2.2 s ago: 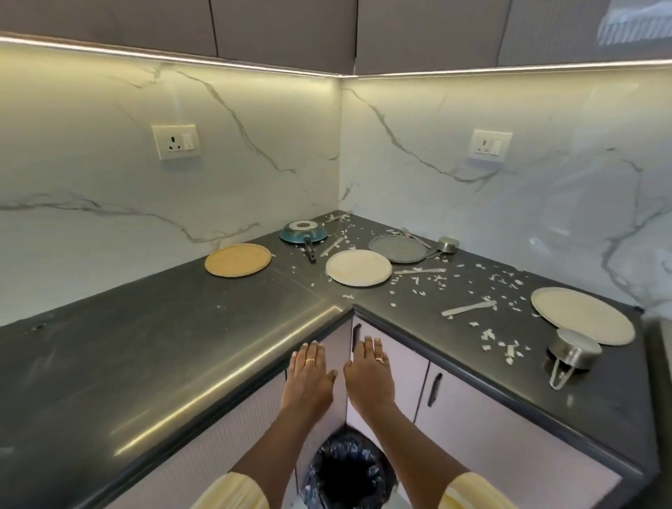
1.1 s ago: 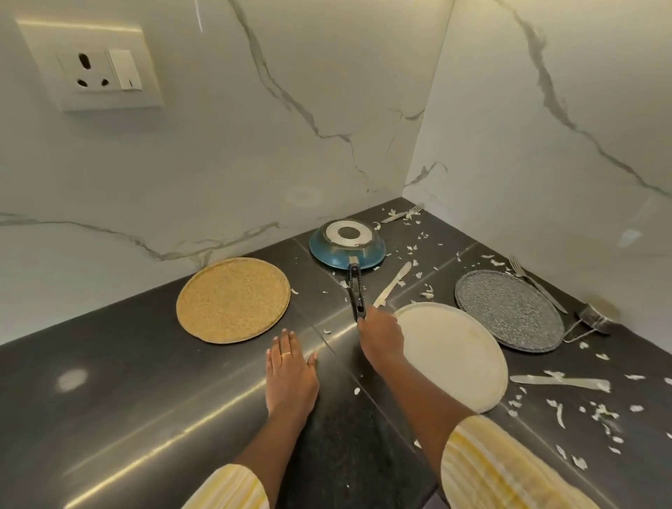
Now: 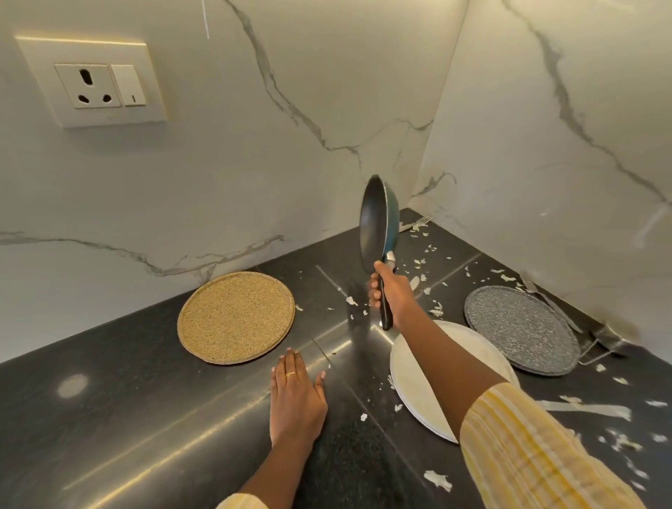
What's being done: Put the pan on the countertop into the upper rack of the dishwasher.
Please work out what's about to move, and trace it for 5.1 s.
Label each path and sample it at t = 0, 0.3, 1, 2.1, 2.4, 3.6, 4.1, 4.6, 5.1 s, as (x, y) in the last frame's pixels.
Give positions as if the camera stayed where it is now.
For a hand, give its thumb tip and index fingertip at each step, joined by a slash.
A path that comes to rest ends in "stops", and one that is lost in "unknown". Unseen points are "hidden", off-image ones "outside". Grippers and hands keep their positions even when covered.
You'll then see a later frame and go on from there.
teal frying pan: (379, 225) (411, 269) outside hidden hidden hidden hidden hidden hidden
left hand: (321, 368)/(294, 345) (322, 395)/(293, 364) outside unknown
right hand: (373, 265)/(375, 279) (420, 332)/(423, 349) outside unknown

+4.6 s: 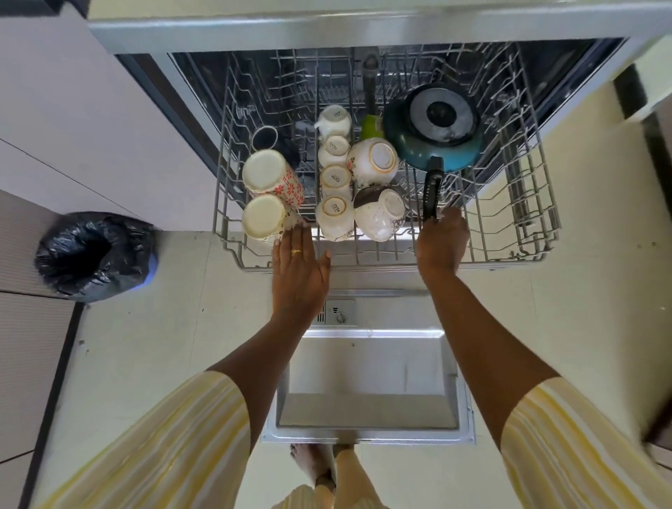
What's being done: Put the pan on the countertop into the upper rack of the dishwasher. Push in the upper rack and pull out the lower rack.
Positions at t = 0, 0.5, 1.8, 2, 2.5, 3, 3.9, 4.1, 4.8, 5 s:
upper wire dishwasher rack: (384, 163) (384, 161) (381, 98) (379, 97) (378, 91) (375, 114) stops
lower wire dishwasher rack: hidden hidden (363, 177) (363, 177) (363, 177) (363, 177) (364, 189) (364, 202) (364, 236) (365, 237)
left hand: (325, 252)/(303, 228) (307, 256)/(249, 268) (314, 143)/(260, 147) (306, 136)/(255, 136) (304, 127)/(252, 131) (356, 206)/(337, 184) (344, 243)/(344, 222) (343, 264)/(345, 242) (348, 325)/(345, 300) (351, 330)/(347, 303)
right hand: (441, 218)/(449, 213) (416, 248)/(433, 256) (415, 132)/(409, 143) (412, 129)/(404, 139) (407, 124)/(402, 135) (376, 202)/(392, 180) (380, 237)/(382, 224) (379, 257)/(380, 247) (379, 323)/(380, 307) (380, 323)/(381, 309)

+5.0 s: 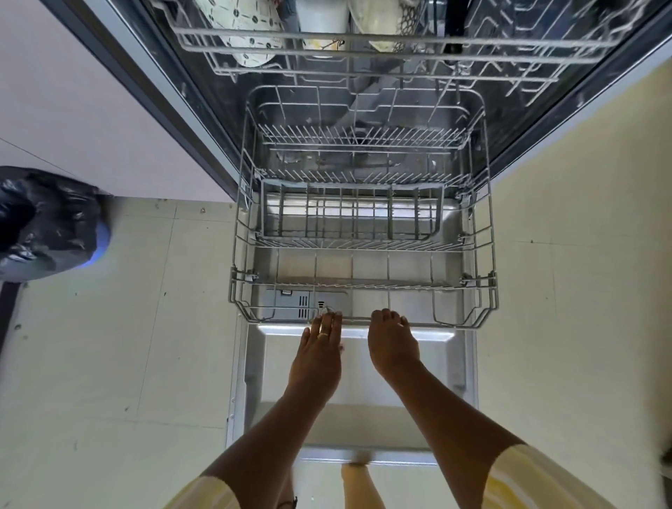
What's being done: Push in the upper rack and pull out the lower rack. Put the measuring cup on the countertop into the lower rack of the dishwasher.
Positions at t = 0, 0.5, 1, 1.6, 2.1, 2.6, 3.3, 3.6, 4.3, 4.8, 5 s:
lower wire dishwasher rack: (363, 215) (368, 231) stops
left hand: (338, 340)/(334, 304) (268, 349)/(272, 322) outside unknown
right hand: (377, 332)/(379, 312) (298, 356)/(308, 320) outside unknown

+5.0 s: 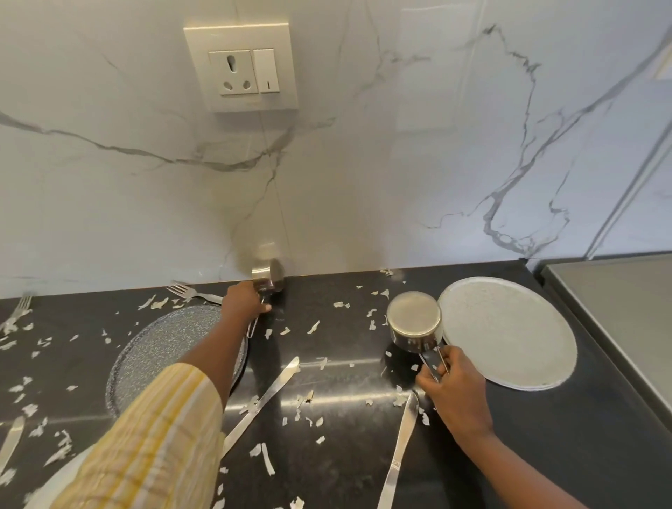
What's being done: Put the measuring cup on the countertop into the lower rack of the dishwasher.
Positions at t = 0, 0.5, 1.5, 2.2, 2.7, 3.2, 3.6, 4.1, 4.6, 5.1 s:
large steel measuring cup: (415, 321) (496, 395) outside outside outside outside outside outside stops
small steel measuring cup: (267, 276) (301, 309) outside outside outside outside outside outside outside outside
left hand: (269, 309)/(257, 294) (303, 349)/(285, 334) outside outside outside outside outside outside outside outside
right hand: (419, 370)/(429, 359) (496, 452)/(513, 436) outside outside outside outside outside outside outside outside

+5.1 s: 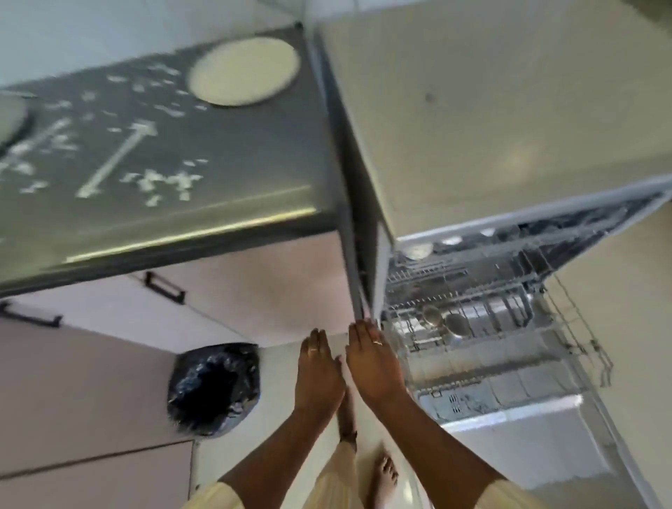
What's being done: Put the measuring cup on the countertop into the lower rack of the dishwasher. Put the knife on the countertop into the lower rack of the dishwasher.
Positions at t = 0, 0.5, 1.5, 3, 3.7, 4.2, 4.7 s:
steel table knife: (113, 162) (113, 162) (129, 165) (86, 105) (71, 121) (71, 149) (218, 226)
steel table knife: (34, 142) (34, 142) (34, 142) (12, 123) (10, 153) (11, 205) (178, 233)
left hand: (339, 360)/(321, 334) (154, 297)/(115, 273) outside/(5, 175) (6, 146)/(7, 141) (27, 170)/(22, 165) (25, 226)/(26, 219) (185, 270)/(186, 258)
right hand: (347, 359)/(354, 330) (170, 292)/(155, 257) (146, 137)/(140, 142) (128, 115)/(111, 114) (94, 140)/(84, 136) (78, 168)/(78, 166) (219, 220)/(213, 209)

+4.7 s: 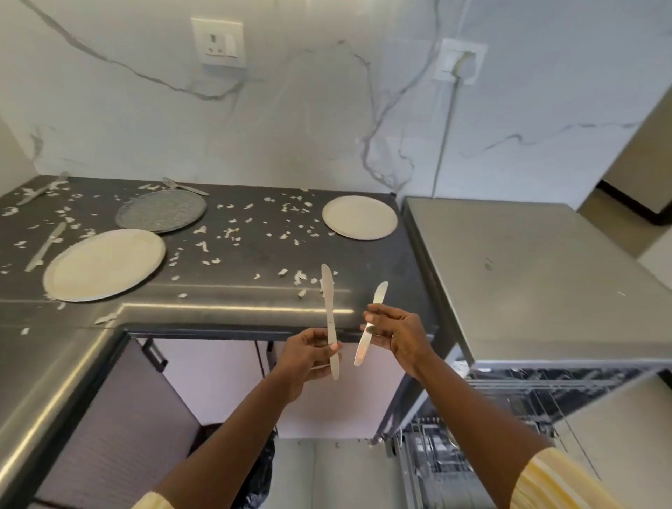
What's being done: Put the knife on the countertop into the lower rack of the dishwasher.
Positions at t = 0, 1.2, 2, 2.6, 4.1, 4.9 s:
steel table knife: (371, 323) (549, 498) hidden hidden hidden hidden
steel table knife: (330, 320) (523, 452) hidden hidden hidden hidden
left hand: (339, 348)/(337, 339) (508, 460)/(508, 460) (504, 444)/(503, 450) (506, 446)/(498, 448) (472, 462)/(472, 460) (288, 400)/(293, 384)
right hand: (370, 319)/(366, 311) (546, 500)/(545, 495) (516, 451)/(507, 448) (518, 455)/(510, 450) (493, 483)/(493, 475) (351, 452)/(346, 420)

